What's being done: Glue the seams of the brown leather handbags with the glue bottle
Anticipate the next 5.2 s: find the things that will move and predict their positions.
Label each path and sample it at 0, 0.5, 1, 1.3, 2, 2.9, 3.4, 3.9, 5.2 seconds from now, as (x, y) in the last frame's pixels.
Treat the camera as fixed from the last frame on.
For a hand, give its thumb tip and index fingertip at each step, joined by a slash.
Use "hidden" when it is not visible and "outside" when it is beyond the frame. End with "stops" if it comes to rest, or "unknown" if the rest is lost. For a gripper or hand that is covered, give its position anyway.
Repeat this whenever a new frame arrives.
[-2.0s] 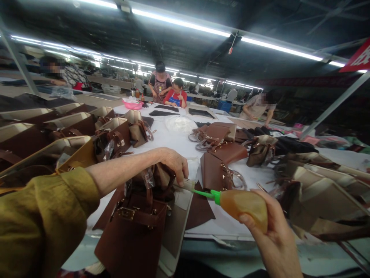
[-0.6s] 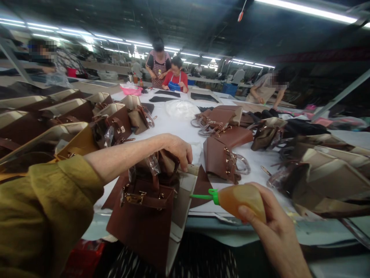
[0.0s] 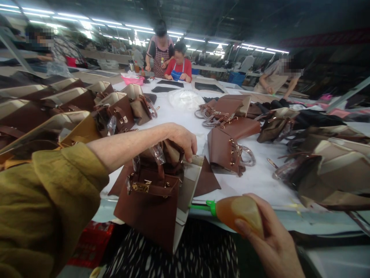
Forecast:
amber glue bottle with green nozzle: (238, 214) (231, 225) (234, 219) (230, 227) hidden (216, 177) (213, 171) (214, 171) (211, 171)
brown leather handbag: (157, 197) (158, 194) (159, 195) (159, 195) (160, 197) (155, 171) (154, 165) (155, 165) (153, 173)
left hand: (189, 162)/(190, 161) (190, 163)/(187, 161) (190, 164)/(188, 162) (189, 164)/(188, 163) (192, 165)/(190, 163) (183, 152)/(183, 152) (178, 151)/(179, 154) (180, 150)/(181, 152) (175, 159)/(176, 160)
right hand: (239, 219)/(244, 199) (232, 228)/(236, 209) (235, 222)/(242, 204) (231, 229)/(236, 211) unknown

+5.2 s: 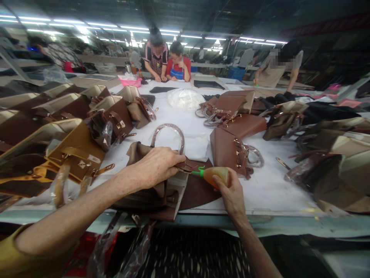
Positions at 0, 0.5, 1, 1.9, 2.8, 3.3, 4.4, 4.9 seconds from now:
amber glue bottle with green nozzle: (216, 177) (219, 183) (219, 187) (218, 190) (219, 212) (221, 227) (221, 232) (223, 221)
brown leather handbag: (151, 185) (152, 190) (152, 194) stops
left hand: (176, 167)/(177, 168) (174, 174)/(176, 175) (176, 181)/(178, 180) (175, 182)/(177, 181) (177, 183)/(180, 180) (176, 183)/(181, 178) stops
right hand: (216, 174)/(222, 168) (220, 180)/(223, 176) (220, 182)/(221, 181) (219, 185)/(221, 183) (220, 206)/(218, 203) (222, 221)/(218, 216) (223, 227)/(218, 222) (224, 219)/(224, 209)

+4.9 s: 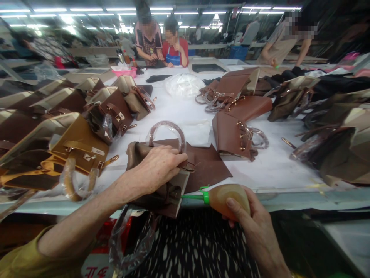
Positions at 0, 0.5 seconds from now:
amber glue bottle with green nozzle: (228, 200) (224, 184)
right hand: (229, 197)/(229, 189) (225, 182)/(228, 175)

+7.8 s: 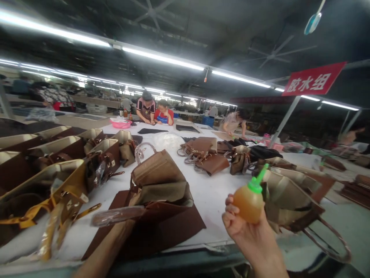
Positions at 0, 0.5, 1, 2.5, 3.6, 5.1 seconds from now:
amber glue bottle with green nozzle: (249, 202) (209, 181) (199, 174) (188, 169) (189, 174) (248, 234)
brown leather handbag: hidden (162, 198) (175, 213) (153, 215) (162, 213) hidden
right hand: (258, 199)/(237, 195) (215, 175)/(202, 177) (208, 168)/(194, 170) (195, 163)/(182, 165) (195, 168)/(184, 169) (275, 247)/(241, 225)

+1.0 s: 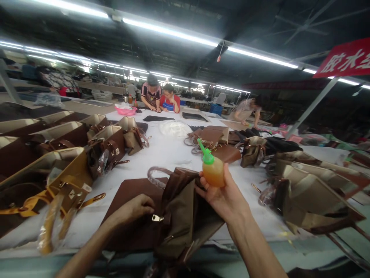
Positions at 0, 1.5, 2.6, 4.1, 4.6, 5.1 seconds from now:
amber glue bottle with green nozzle: (213, 171) (200, 164) (202, 171) (275, 246) (277, 260) (294, 264)
brown leather handbag: (184, 215) (159, 211) (169, 207) hidden hidden hidden
right hand: (225, 163)/(208, 166) (209, 157)/(193, 159) (210, 164)/(196, 165) (315, 270)/(262, 232) outside/(266, 247) (301, 269)/(285, 250)

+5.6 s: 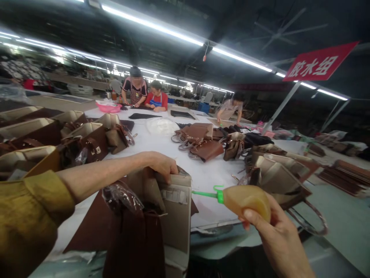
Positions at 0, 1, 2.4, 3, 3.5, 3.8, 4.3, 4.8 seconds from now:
amber glue bottle with green nozzle: (246, 202) (234, 189) (230, 197) (228, 212) (228, 234) (224, 245) (228, 211) (226, 225)
brown leather handbag: (149, 224) hidden (148, 229) (147, 235) stops
right hand: (245, 207)/(248, 191) (235, 191)/(241, 178) (231, 201)/(234, 187) (228, 217)/(232, 200) (228, 241)/(231, 218) (225, 253)/(228, 226) (227, 218)/(234, 199) (226, 233)/(230, 211)

